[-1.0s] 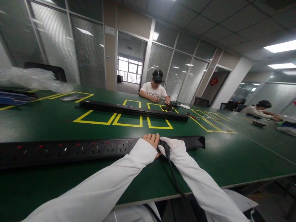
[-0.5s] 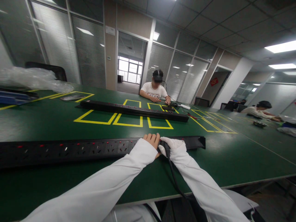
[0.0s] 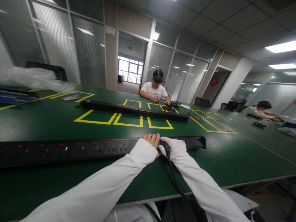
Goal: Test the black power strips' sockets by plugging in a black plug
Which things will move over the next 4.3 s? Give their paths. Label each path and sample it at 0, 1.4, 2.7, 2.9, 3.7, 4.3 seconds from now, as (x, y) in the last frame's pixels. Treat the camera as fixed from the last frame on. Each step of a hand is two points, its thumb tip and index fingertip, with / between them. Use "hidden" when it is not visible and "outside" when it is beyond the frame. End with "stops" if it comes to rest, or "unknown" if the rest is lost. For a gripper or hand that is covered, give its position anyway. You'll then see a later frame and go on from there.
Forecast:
black plug with cord: (166, 147) (166, 147) (166, 147) (166, 147) (175, 143) hidden
right hand: (161, 146)/(162, 137) (161, 145)/(162, 137) (161, 145)/(162, 137) (161, 145)/(162, 137) (171, 139)/(170, 134) unknown

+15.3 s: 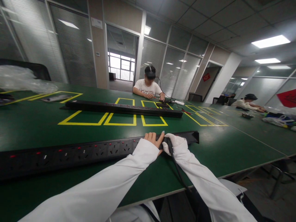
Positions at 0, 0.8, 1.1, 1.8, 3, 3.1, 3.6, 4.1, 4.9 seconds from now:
black plug with cord: (168, 142) (168, 141) (169, 141) (170, 140) (180, 136) (181, 134) (179, 137) (175, 138) (174, 141)
left hand: (161, 149)/(163, 132) (162, 149)/(163, 131) (162, 149)/(163, 131) (162, 149)/(163, 132) (163, 146)/(160, 130) (163, 146)/(161, 130) (162, 148)/(159, 132) (168, 148)/(162, 132) (168, 147)/(166, 130)
right hand: (165, 142)/(166, 135) (165, 141)/(165, 135) (166, 141)/(165, 135) (167, 140)/(166, 134) (179, 135)/(178, 130) (181, 134)/(179, 129) (179, 137)/(176, 132) (173, 140)/(172, 133) (172, 140)/(171, 135)

